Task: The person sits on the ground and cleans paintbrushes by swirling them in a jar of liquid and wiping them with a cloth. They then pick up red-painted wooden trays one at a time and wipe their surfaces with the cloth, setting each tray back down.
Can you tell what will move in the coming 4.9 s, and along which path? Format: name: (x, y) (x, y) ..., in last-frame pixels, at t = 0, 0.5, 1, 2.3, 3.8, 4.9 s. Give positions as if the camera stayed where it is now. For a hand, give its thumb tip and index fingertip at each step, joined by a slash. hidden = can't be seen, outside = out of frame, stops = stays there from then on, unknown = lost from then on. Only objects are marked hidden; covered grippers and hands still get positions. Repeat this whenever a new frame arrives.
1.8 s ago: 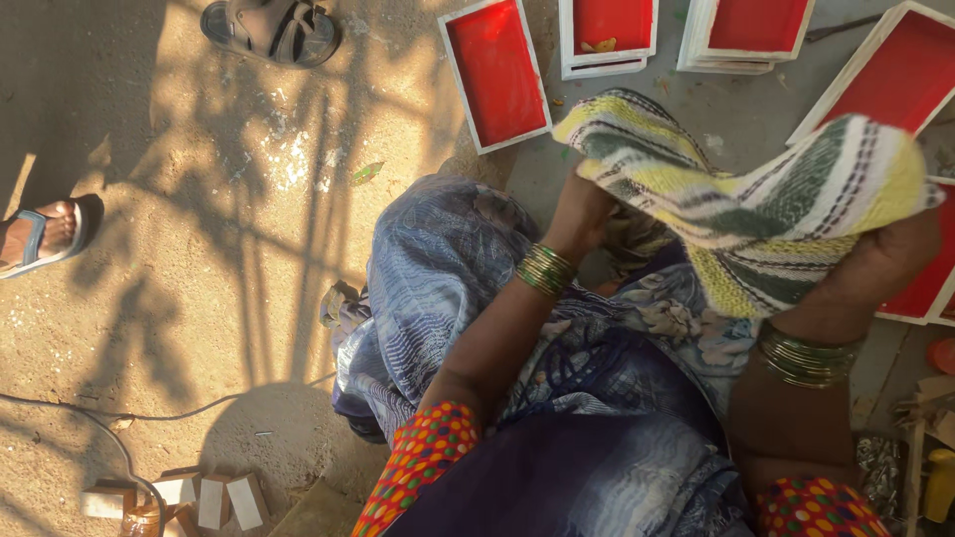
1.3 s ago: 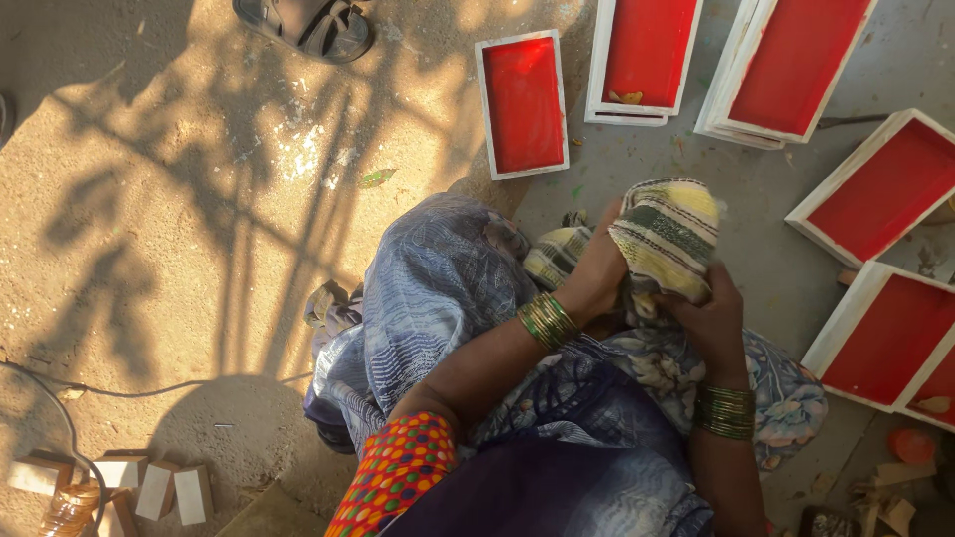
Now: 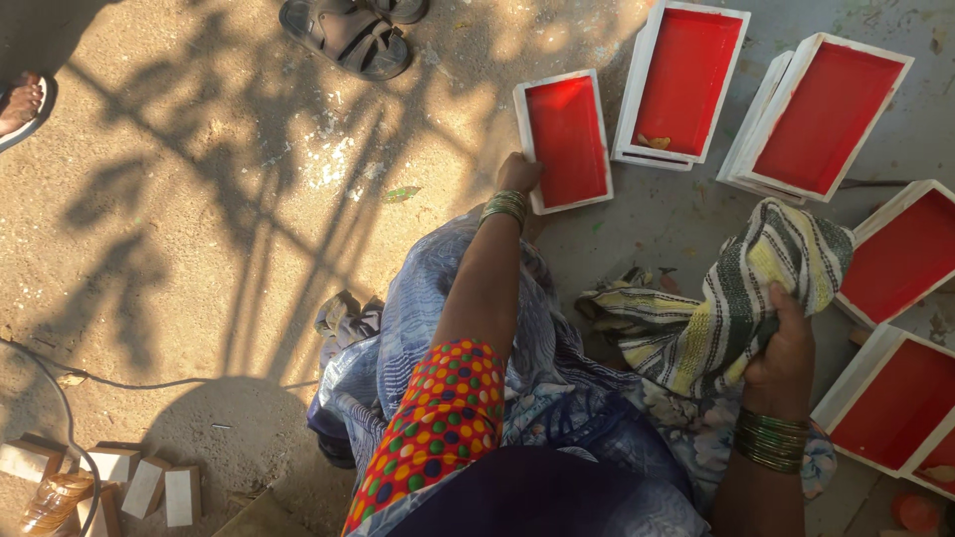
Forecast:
yellow, green and white striped cloth: (739, 298) (889, 234) (931, 194) (710, 293) (783, 258) (652, 320)
red and white wooden tray: (566, 142) (619, 161) (626, 174) (638, 216) (589, 221) (587, 229)
left hand: (554, 152)/(530, 149) (569, 188)/(541, 128) (592, 188)/(561, 138) (598, 224)/(596, 181) (489, 168)/(581, 143) (525, 191)/(574, 181)
right hand: (779, 287)/(779, 260) (741, 297)/(776, 254) (807, 326)/(849, 294) (743, 226)/(752, 198) (772, 300)/(835, 245) (657, 281)/(652, 243)

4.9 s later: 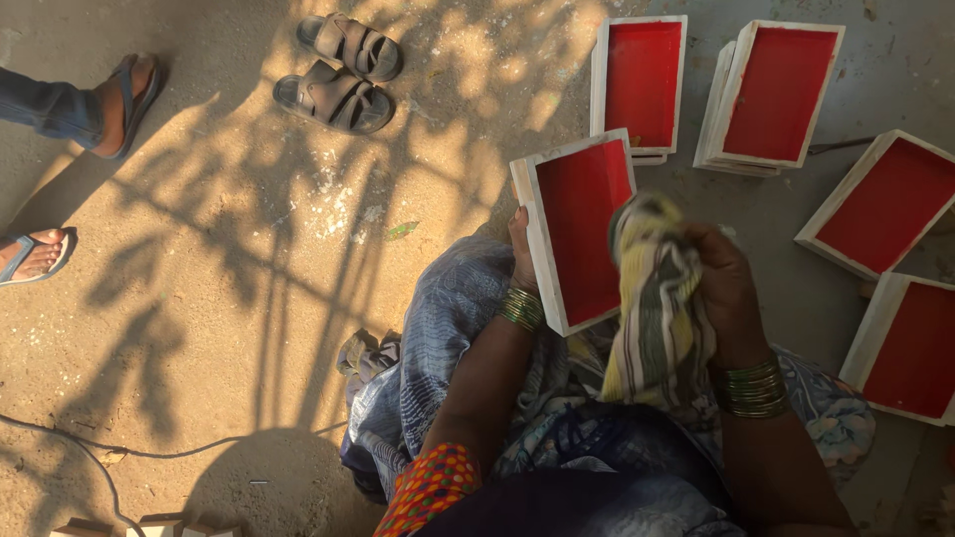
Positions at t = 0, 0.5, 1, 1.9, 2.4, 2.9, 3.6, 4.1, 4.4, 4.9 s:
yellow, green and white striped cloth: (657, 306) (583, 325) (597, 261) (608, 273) (670, 332) (722, 328) (788, 204) (814, 330) (787, 331) (829, 199)
red and white wooden tray: (579, 231) (563, 217) (578, 232) (594, 244) (584, 225) (586, 187) (580, 176) (580, 187) (560, 213) (585, 223)
left hand: (516, 208)/(561, 194) (504, 215)/(542, 197) (529, 228)/(567, 219) (549, 226)/(589, 222) (512, 205)/(567, 190) (479, 182)/(555, 147) (582, 225)/(563, 151) (578, 217)/(552, 154) (495, 179)/(543, 164) (524, 180)/(572, 171)
right hand: (653, 267)/(643, 234) (594, 286)/(566, 256) (606, 250)/(598, 223) (618, 233)/(617, 220) (671, 318)/(664, 293) (749, 326)/(753, 285) (853, 333)/(922, 262) (856, 367)/(928, 309) (809, 338)/(906, 258) (868, 402)/outside

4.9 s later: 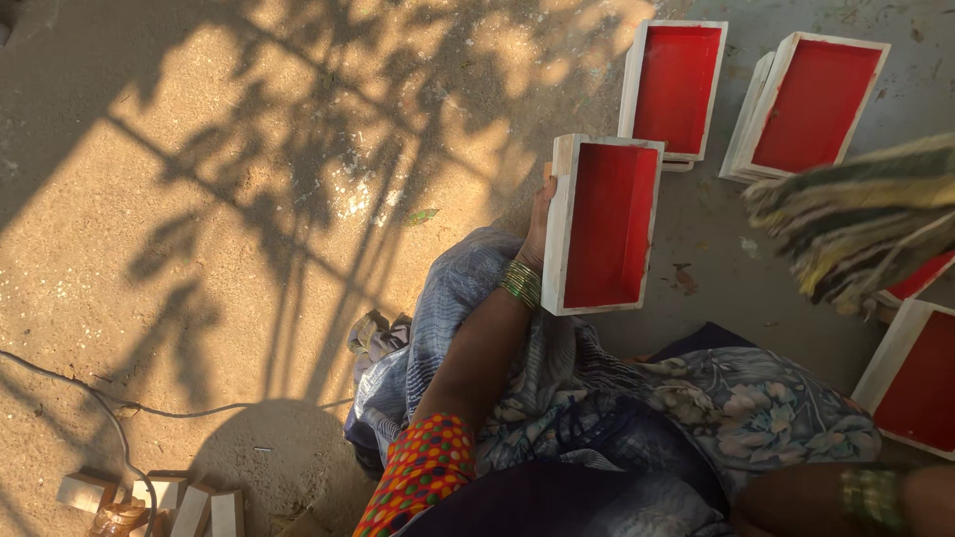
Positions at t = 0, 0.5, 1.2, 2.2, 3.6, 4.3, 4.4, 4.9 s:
yellow, green and white striped cloth: (858, 216) (835, 337) (781, 290) (761, 289) (741, 292) (764, 278) (736, 277) (610, 267)
red and white wooden tray: (604, 224) (603, 225) (533, 156) (491, 197) (485, 189) stops
red and white wooden tray: (676, 90) (676, 90) (676, 90) (676, 90) (688, 223) (594, 238) (605, 254) (610, 263)
left hand: (547, 176)/(596, 171) (547, 182)/(594, 175) (506, 137)/(505, 155) (456, 158)/(402, 170) (597, 229)/(635, 213) (517, 204)/(585, 182) (521, 213)/(593, 194) (548, 246)/(596, 237)
right hand: (878, 423)/outside (905, 410)/outside (835, 294)/(859, 273) (815, 298)/(828, 278) (704, 272)/(731, 237) (856, 302)/(843, 260) (783, 295)/(790, 258) (597, 295)/(599, 248)

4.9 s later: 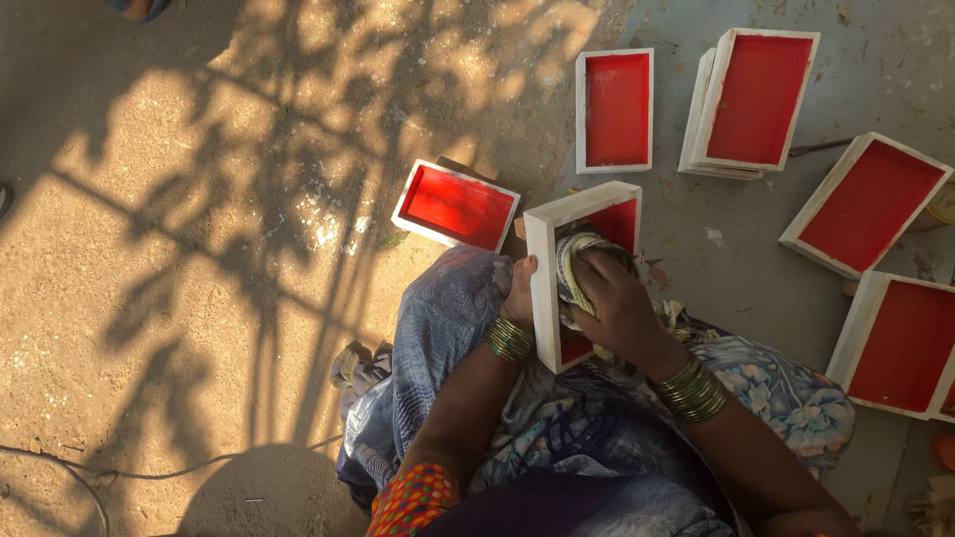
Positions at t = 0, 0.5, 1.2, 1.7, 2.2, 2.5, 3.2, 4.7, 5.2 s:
yellow, green and white striped cloth: (585, 272) (607, 275) (864, 307) (872, 301) (881, 295) (789, 288) hidden (677, 282) (801, 234)
red and white wooden tray: (585, 268) (566, 241) (580, 205) (609, 220) (607, 203) (612, 208) (606, 222) (591, 261) (596, 255)
left hand: (523, 256)/(568, 241) (525, 248)/(561, 240) (548, 174)/(591, 179) (579, 187)/(612, 203) (559, 169)/(598, 172) (563, 165)/(600, 169) (538, 176)/(582, 172) (547, 220)/(577, 213) (555, 218)/(589, 219)
right hand: (576, 300)/(572, 254) (582, 310)/(590, 269) (944, 371)/(954, 332) unknown

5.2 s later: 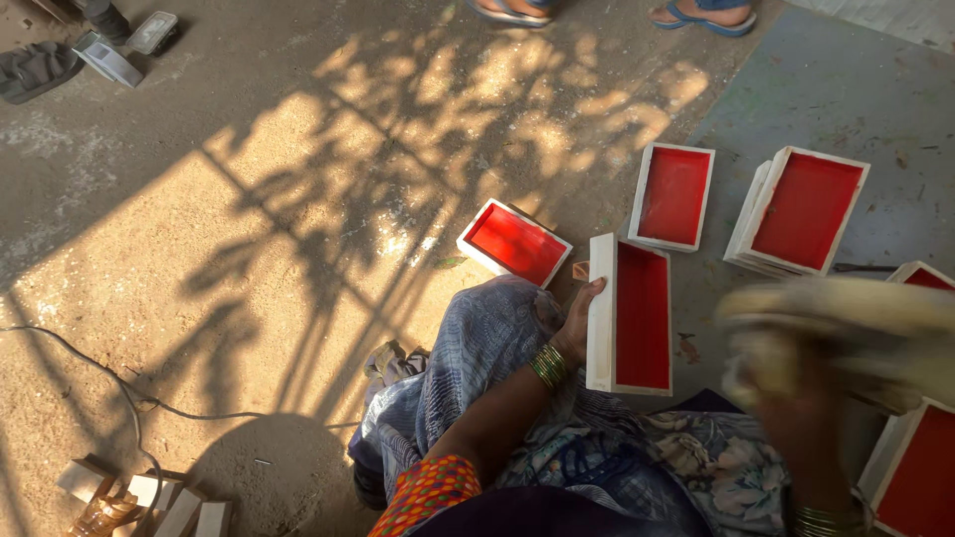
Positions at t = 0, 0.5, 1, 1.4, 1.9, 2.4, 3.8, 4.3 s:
yellow, green and white striped cloth: (836, 336) (752, 371) (751, 375) (742, 378) (733, 375) (714, 374) outside outside
red and white wooden tray: (631, 316) (531, 219) (410, 276) (410, 304) (415, 296) stops
red and white wooden tray: (673, 195) (673, 195) (673, 195) (673, 195) (673, 195) (676, 192) (532, 254) (531, 304)
left hand: (599, 280)/(631, 290) (465, 211)/(505, 206) (385, 285)/(389, 270) (385, 297)/(351, 331) (557, 228)/(549, 211) (632, 232)/(605, 209) (458, 277)/(475, 251) (491, 321)/(517, 260)
right hand: (755, 397)/(774, 354) (796, 388)/(813, 374) (800, 394)/(822, 377) (789, 401)/(813, 386) (775, 394)/(811, 386) (748, 399)/(783, 389) outside outside/(761, 529)

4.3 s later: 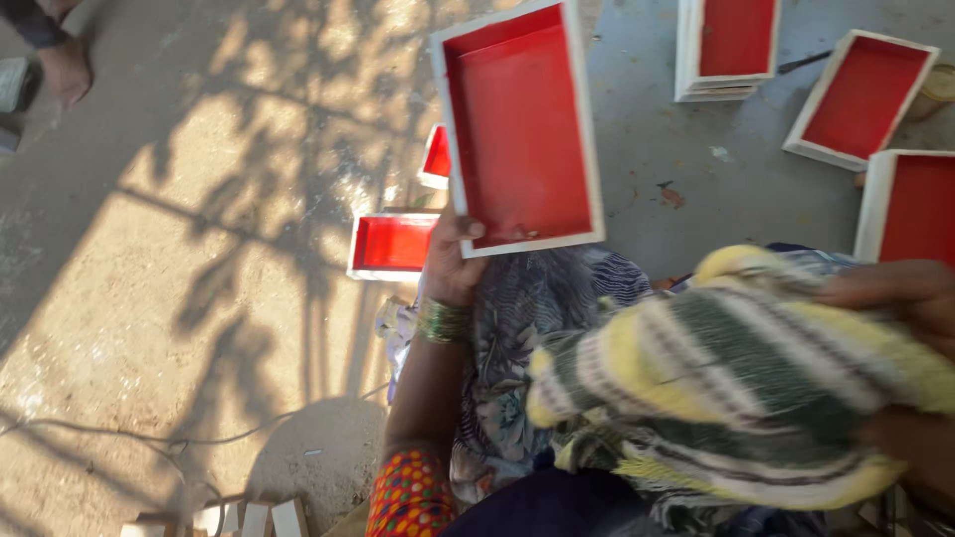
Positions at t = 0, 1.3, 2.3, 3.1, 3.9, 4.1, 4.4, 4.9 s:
yellow, green and white striped cloth: (731, 388) (835, 170) (644, 179) (630, 269) (598, 243) (632, 251) (617, 273) (620, 186)
red and white wooden tray: (518, 127) (598, 158) (614, 181) (607, 189) (591, 179) (607, 184) (598, 178) (609, 185)
left hand: (480, 231)/(484, 165) (537, 181)/(573, 168) (567, 198)/(605, 193) (548, 201)/(584, 202) (547, 208)/(588, 208) (561, 203)/(595, 200) (547, 199)/(585, 201) (563, 207)/(590, 197)
right hand: (808, 386)/(796, 272) (919, 244)/outside (620, 229)/(641, 173) (631, 258)/(614, 244) (599, 255)/(581, 233) (630, 258)/(618, 252) (603, 259)/(591, 251) (609, 219)/(622, 159)

